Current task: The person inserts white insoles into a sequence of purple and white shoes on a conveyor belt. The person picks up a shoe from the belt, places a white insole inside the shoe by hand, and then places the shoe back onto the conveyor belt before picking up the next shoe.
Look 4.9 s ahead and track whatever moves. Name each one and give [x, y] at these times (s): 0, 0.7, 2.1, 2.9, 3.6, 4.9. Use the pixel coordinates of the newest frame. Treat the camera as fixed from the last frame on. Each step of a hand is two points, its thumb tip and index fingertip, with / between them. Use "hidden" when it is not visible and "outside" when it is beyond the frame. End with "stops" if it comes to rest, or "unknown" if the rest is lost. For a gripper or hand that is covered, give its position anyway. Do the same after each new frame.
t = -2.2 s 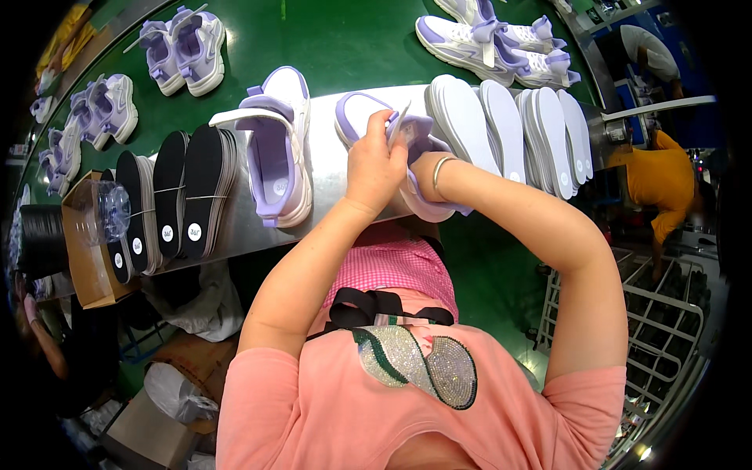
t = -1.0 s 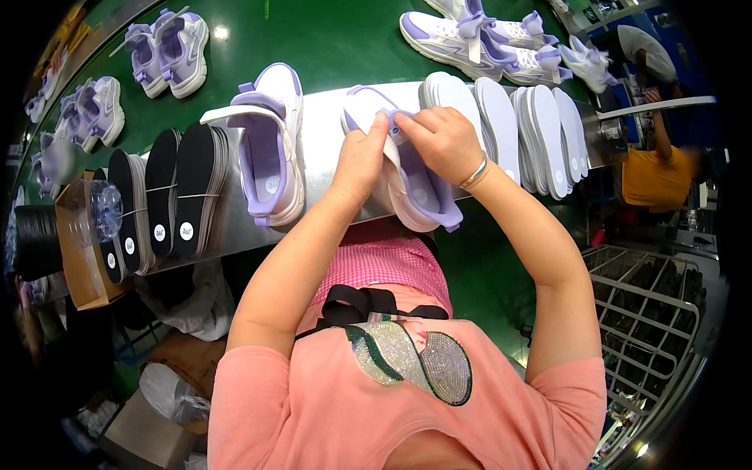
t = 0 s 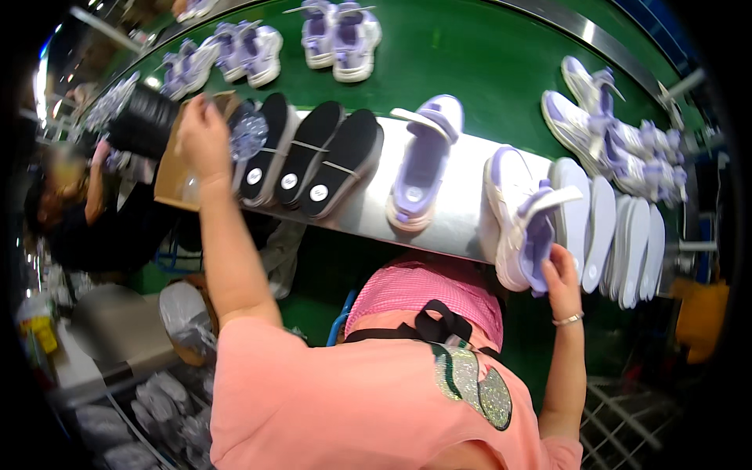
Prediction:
purple and white sneaker: [424, 162] [456, 92] [412, 52] stops
purple and white sneaker: [519, 219] [489, 148] [450, 74] stops
purple and white sneaker: [576, 129] [576, 129] [510, 100] [495, 197] stops
purple and white sneaker: [590, 89] [590, 89] [562, 72] [567, 200] stops
white insole: [537, 241] [468, 168] hidden hidden hidden hidden
white insole: hidden hidden hidden [579, 216] [598, 216] hidden
left hand: [214, 107]/[202, 99] [457, 128]/[465, 88] [512, 174]/[480, 130] [495, 193]/[482, 167] [503, 172]/[498, 165] [499, 195]/[501, 175]
right hand: [547, 262]/[551, 245] [547, 213]/[551, 196] [558, 130]/[566, 132] [570, 236]/[584, 230] [597, 245]/[600, 246] [507, 243]/[506, 237]

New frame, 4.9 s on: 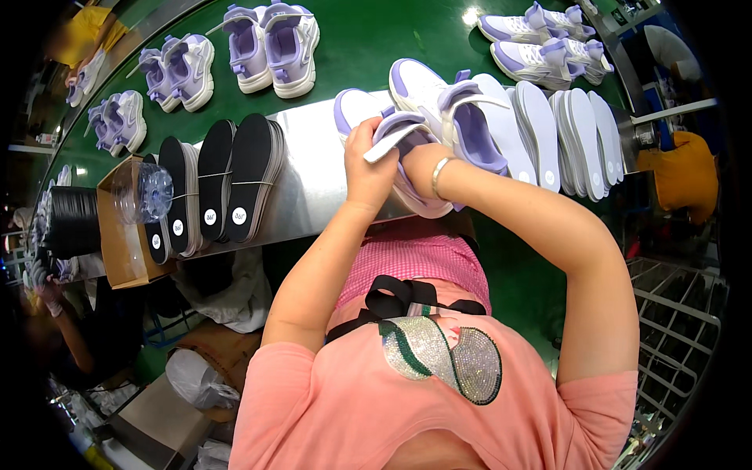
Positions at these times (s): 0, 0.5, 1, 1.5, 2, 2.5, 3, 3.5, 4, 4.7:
purple and white sneaker: [390, 150] [392, 151] [399, 149] [390, 162] [355, 129] stops
purple and white sneaker: [449, 117] [449, 117] [449, 117] [449, 117] [449, 117] [449, 133] [452, 143] [451, 143] [453, 144] [458, 142]
white insole: hidden hidden [421, 166] [414, 187] [367, 145] stops
white insole: hidden hidden hidden [533, 117] [541, 126] [553, 129] [493, 183] [471, 157] [474, 161] [478, 166]
left hand: [390, 145]/[384, 124] [395, 143]/[383, 117] [406, 138]/[389, 120] [373, 166]/[365, 149] [315, 126]/[287, 89] [444, 115]/[433, 93] [451, 130]/[442, 118] [449, 130]/[442, 118] [453, 128]/[444, 114] [457, 126]/[449, 114]
right hand: [424, 188]/[421, 182] [420, 181]/[417, 172] [446, 205]/[442, 197] [493, 163]/[492, 145] [525, 137]/[533, 127] [554, 137]/[556, 144] [473, 173]/[482, 169] [480, 179]/[483, 177] [471, 180]/[474, 182] [500, 198]/[493, 194]

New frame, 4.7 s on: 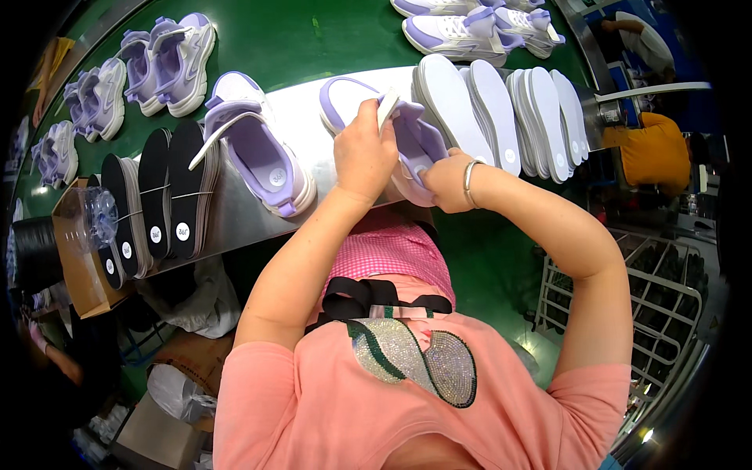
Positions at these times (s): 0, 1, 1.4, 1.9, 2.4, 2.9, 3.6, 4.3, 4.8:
purple and white sneaker: [259, 145] [259, 145] [251, 120] [274, 59] [200, 22] stops
purple and white sneaker: [390, 139] [392, 139] [346, 119] [349, 67] [247, 7] stops
purple and white sneaker: [456, 36] [456, 36] [456, 36] [456, 36] [452, 43] [449, 26] [347, 129] [350, 129] [341, 126]
purple and white sneaker: [432, 5] [432, 5] [432, 5] [432, 5] [434, 4] outside [394, 88] [418, 94] [418, 94]
white insole: [269, 166] [269, 166] [261, 138] hidden hidden hidden hidden hidden hidden
white insole: [417, 162] [422, 161] [360, 144] [345, 95] hidden hidden hidden hidden hidden
left hand: [387, 120]/[378, 106] [387, 141]/[351, 100] [339, 155]/[279, 107] [317, 80]/[301, 73] [320, 77]/[309, 50] [343, 119]/[331, 101] [367, 141]/[319, 103] [351, 158]/[328, 137] [356, 171]/[315, 141]
right hand: [445, 197]/[438, 191] [437, 203]/[437, 195] [357, 198]/[364, 190] [403, 125]/[393, 101] [504, 37]/[498, 21] [478, 17]/[478, 9] [402, 139]/[415, 128] [428, 128]/[432, 116] [363, 66]/[367, 73]

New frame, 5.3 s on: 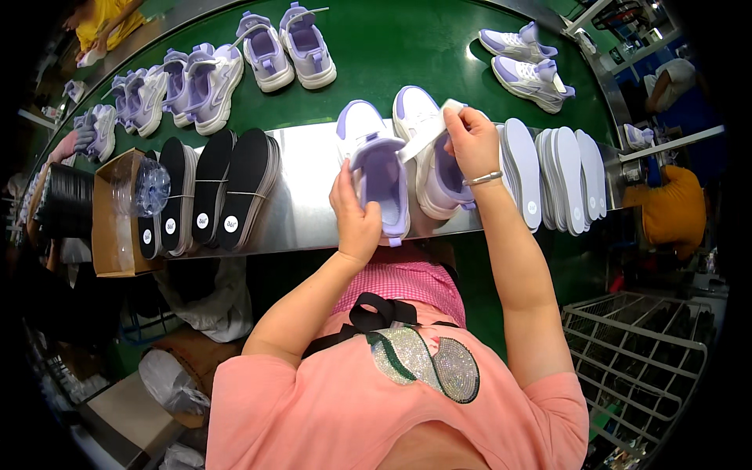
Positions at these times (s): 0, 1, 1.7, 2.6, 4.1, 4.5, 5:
purple and white sneaker: [374, 172] [384, 176] [386, 179] [390, 180] [322, 159] stops
purple and white sneaker: [430, 153] [430, 153] [430, 153] [430, 153] [446, 147] [447, 144] [448, 164]
white insole: [523, 170] [523, 140] [411, 191] hidden [326, 179] stops
white insole: hidden hidden hidden hidden [527, 164] [525, 166] [523, 200]
left hand: [369, 201]/[345, 161] [379, 168]/[370, 143] [388, 173]/[380, 149] [389, 177]/[387, 153] [317, 142]/[304, 114] [447, 145]/[440, 101] [431, 134]/[423, 129]
right hand: [443, 111]/[442, 120] [514, 161]/[521, 163] [421, 217]/[426, 201] [414, 221]/[410, 217] [466, 202]/[470, 178] [518, 179]/[536, 173] [519, 188]/[514, 206]

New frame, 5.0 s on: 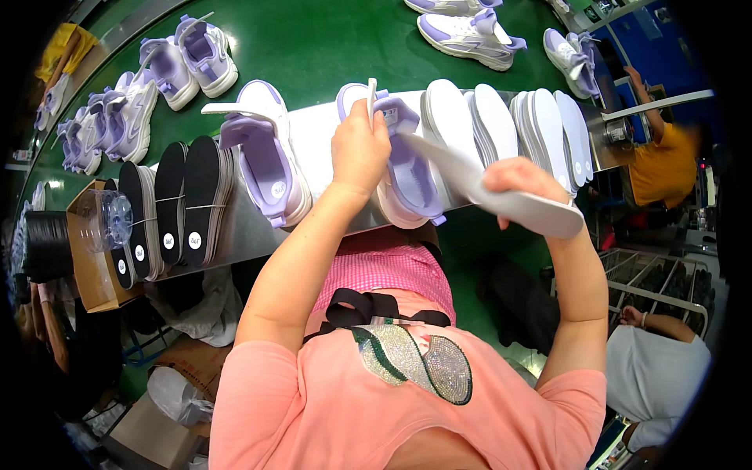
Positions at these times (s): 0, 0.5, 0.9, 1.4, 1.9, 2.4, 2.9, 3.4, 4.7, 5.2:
white insole: [493, 188] [433, 176] [407, 166] [412, 169] [417, 172] [422, 175] [413, 178] [411, 171] [425, 182] hidden
left hand: [380, 116]/[372, 110] [383, 136]/[373, 125] [384, 137]/[374, 124] [387, 137]/[379, 124] [389, 136]/[377, 122] [389, 137]/[379, 126] [373, 158]/[364, 143] [383, 149]/[373, 133] [377, 121]/[394, 135] [429, 149]/[381, 115]
right hand: [488, 172]/[485, 192] [456, 195]/[458, 178] [419, 184]/[424, 183] [412, 191]/[421, 189] [414, 188]/[422, 185] [440, 212]/[436, 197] [438, 222]/[435, 198] [420, 177]/[415, 174] [415, 136]/[403, 125] [450, 142]/[450, 143]

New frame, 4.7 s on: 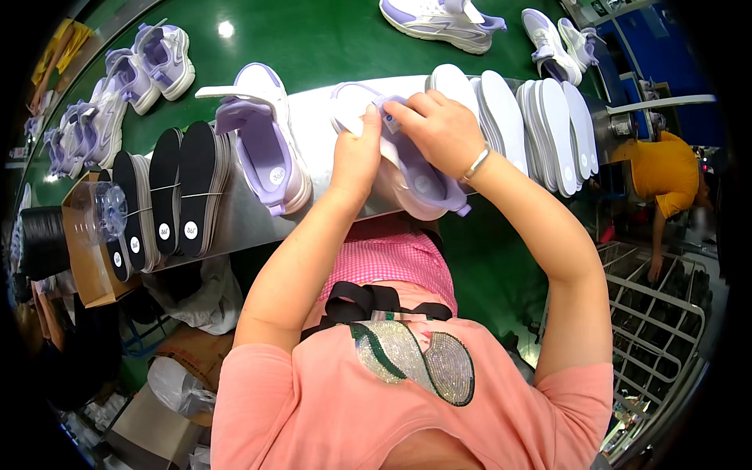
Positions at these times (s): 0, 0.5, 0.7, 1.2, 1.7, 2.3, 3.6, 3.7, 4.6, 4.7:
purple and white sneaker: [266, 140] [266, 140] [266, 140] [266, 140] [277, 97] [209, 39] stops
purple and white sneaker: [402, 153] [399, 150] [385, 135] [404, 144] [340, 128] [255, 27] stops
purple and white sneaker: [439, 21] [439, 21] [439, 21] [439, 21] [439, 21] [439, 21] [351, 150] [349, 155] [351, 141] [353, 140]
purple and white sneaker: hidden outside outside outside outside outside [395, 95] [398, 104] [410, 106] [410, 106]
white insole: [419, 179] hidden hidden hidden [336, 155] hidden hidden hidden hidden hidden
white insole: hidden hidden hidden hidden hidden hidden [566, 135] [566, 135] [535, 93] [480, 102]
left hand: [370, 109]/[389, 123] [424, 144]/[373, 104] [447, 188]/[438, 152] [81, 215]/[54, 225] [310, 132]/[291, 89] [328, 123]/[312, 98] [367, 156]/[343, 122] [362, 154]/[346, 124] [363, 131]/[343, 110] [364, 131]/[344, 110]
right hand: [410, 126]/[398, 115] [449, 135]/[448, 136] [461, 161]/[460, 158] [445, 181]/[440, 164] [389, 193]/[385, 172] [484, 17]/outside [391, 155]/[402, 142] [411, 150]/[417, 140] [530, 98]/[529, 100] [516, 136]/[519, 135]

